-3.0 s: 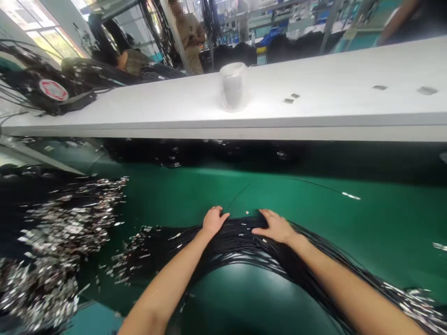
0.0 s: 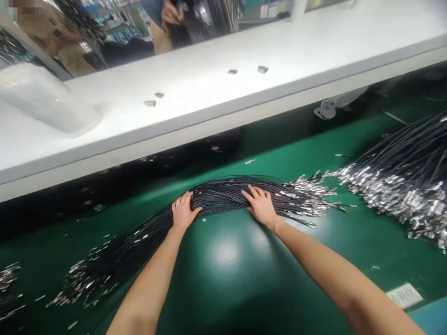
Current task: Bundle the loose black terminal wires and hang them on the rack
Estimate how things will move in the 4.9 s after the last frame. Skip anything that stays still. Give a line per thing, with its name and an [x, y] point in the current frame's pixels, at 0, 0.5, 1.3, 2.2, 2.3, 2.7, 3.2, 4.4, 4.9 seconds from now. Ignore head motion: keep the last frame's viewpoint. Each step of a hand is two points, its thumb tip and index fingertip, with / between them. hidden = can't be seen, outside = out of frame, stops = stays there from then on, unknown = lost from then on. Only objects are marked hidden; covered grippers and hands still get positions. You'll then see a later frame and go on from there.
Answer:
large bundle of black terminal wires: [203, 200] [209, 210] [227, 200] [222, 209] [220, 212] [223, 222] stops
small bunch of black terminal wires: hidden hidden hidden hidden hidden [252, 253] [254, 267] [183, 313] [228, 277]
left hand: [199, 206]/[192, 192] [201, 224]/[196, 229] [226, 211]/[227, 211] [216, 232]/[209, 214] [209, 259]/[205, 238] [198, 241]/[202, 224] [196, 248]/[197, 247] [117, 315]/[108, 325] [115, 299]/[105, 319]
right hand: [250, 208]/[243, 190] [270, 239]/[262, 229] [286, 203]/[286, 190] [293, 245]/[292, 231] [295, 249]/[291, 242] [303, 251]/[300, 238] [300, 276]/[294, 267] [219, 301]/[209, 293] [299, 250]/[294, 242]

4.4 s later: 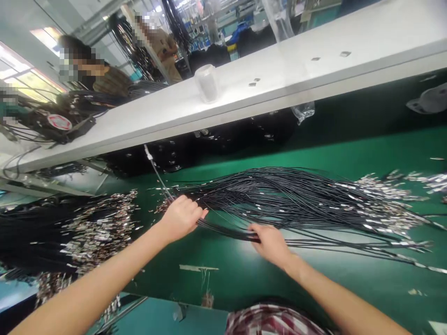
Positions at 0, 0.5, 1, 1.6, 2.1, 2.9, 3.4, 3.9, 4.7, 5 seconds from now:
small bunch of black terminal wires: [234, 234] [271, 224] [274, 216] [245, 244] [263, 248] [287, 258] [273, 249] [292, 256] [286, 261] [278, 258]
left hand: [202, 213]/[195, 218] [197, 209]/[191, 218] [170, 213]/[159, 219] [261, 251]/[264, 250] [351, 292]/[349, 295] [377, 311]/[374, 323] [360, 258]/[360, 261] [441, 285]/[438, 289] [364, 275]/[362, 271] [347, 245]/[344, 249]
right hand: [258, 242]/[250, 234] [344, 228]/[341, 221] [388, 195]/[398, 191] [393, 303]/[395, 296] [390, 309]/[365, 292] [411, 317]/[387, 308] [424, 309]/[399, 314] [421, 306]/[390, 307] [431, 307]/[404, 322] [437, 310]/[409, 322]

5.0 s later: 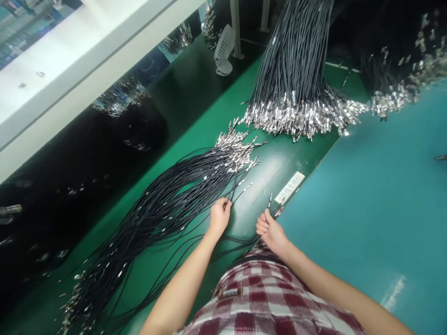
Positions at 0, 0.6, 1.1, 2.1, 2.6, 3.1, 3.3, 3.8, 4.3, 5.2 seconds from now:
small bunch of black terminal wires: [183, 265] [184, 263] [190, 264] [187, 267] [209, 255] [186, 267] [185, 267] [199, 257] [200, 258] [183, 268]
left hand: [230, 202]/[231, 206] [235, 217]/[237, 214] [227, 213]/[228, 212] [244, 233]/[249, 233] [232, 204]/[235, 204] [233, 242]/[232, 244] [240, 237]/[239, 239] [217, 202]/[218, 201] [218, 205]/[221, 205] [226, 242]/[225, 242]
right hand: [265, 207]/[265, 222] [260, 207]/[253, 205] [265, 210]/[264, 222] [252, 212]/[251, 216] [259, 204]/[255, 213] [253, 209]/[248, 210] [252, 211]/[248, 211] [261, 208]/[259, 217] [258, 207]/[256, 214] [252, 205]/[249, 206]

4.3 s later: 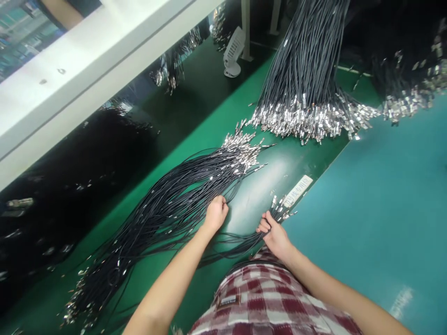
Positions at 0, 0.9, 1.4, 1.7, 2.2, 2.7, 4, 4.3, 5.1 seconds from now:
small bunch of black terminal wires: [206, 259] [189, 268] [187, 272] [194, 259] [205, 264] [211, 259] [193, 266] [193, 259] [206, 256]
left hand: [224, 206]/[226, 206] [233, 243]/[232, 244] [243, 261]/[240, 240] [171, 270]/[171, 271] [220, 208]/[222, 203] [221, 202]/[222, 194] [250, 221]/[251, 222] [242, 210]/[241, 210] [226, 194]/[228, 190]
right hand: [266, 209]/[263, 216] [259, 206]/[256, 208] [266, 207]/[268, 226] [266, 200]/[271, 226] [265, 210]/[273, 230] [266, 208]/[273, 227] [269, 209]/[272, 225] [271, 212]/[262, 216] [271, 213]/[271, 227]

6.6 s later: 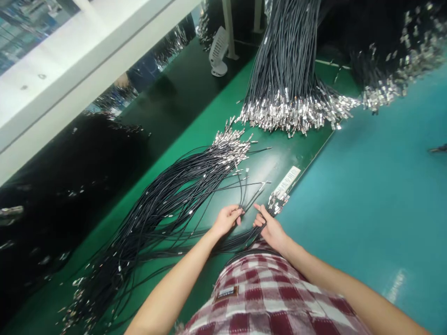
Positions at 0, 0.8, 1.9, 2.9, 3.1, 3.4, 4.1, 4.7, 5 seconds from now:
small bunch of black terminal wires: [192, 253] [192, 257] [187, 254] [192, 255] [192, 255] [193, 256] [189, 252] [202, 250] [206, 250]
left hand: [244, 208]/[245, 214] [239, 232]/[242, 235] [193, 182]/[194, 180] [234, 240]/[235, 247] [239, 236]/[240, 245] [243, 226]/[246, 235] [203, 196]/[202, 197] [211, 220]/[214, 222] [211, 233]/[215, 231]
right hand: [261, 204]/[255, 207] [255, 208]/[254, 206] [260, 205]/[258, 213] [253, 208]/[252, 212] [249, 210]/[252, 211] [252, 211]/[250, 210] [256, 201]/[255, 213] [248, 207]/[245, 203] [247, 206]/[248, 208]

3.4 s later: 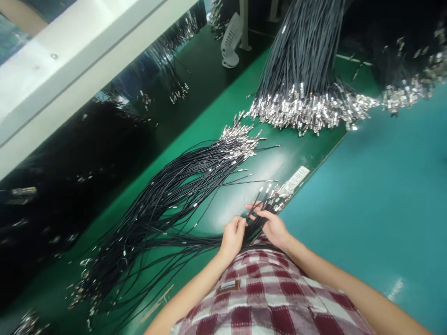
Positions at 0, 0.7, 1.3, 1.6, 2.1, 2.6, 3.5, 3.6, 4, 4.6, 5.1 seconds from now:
small bunch of black terminal wires: [196, 247] [192, 243] [205, 241] [209, 242] [183, 248] [195, 248] [193, 248] [193, 247] [191, 244] [189, 246] [195, 252]
left hand: [246, 221]/[248, 230] [207, 189]/[206, 190] [215, 214]/[217, 216] [214, 226]/[218, 225] [215, 234]/[218, 230] [211, 206]/[205, 203] [219, 170]/[222, 175] [210, 171]/[217, 177] [243, 214]/[243, 223] [225, 252]/[232, 237] [237, 262]/[233, 230]
right hand: [257, 207]/[255, 206] [260, 198]/[259, 209] [253, 203]/[250, 199] [252, 202]/[252, 204] [256, 203]/[252, 199] [260, 201]/[263, 214] [257, 199]/[260, 210] [257, 199]/[261, 210] [255, 200]/[252, 199] [254, 198]/[254, 207] [257, 197]/[260, 215]

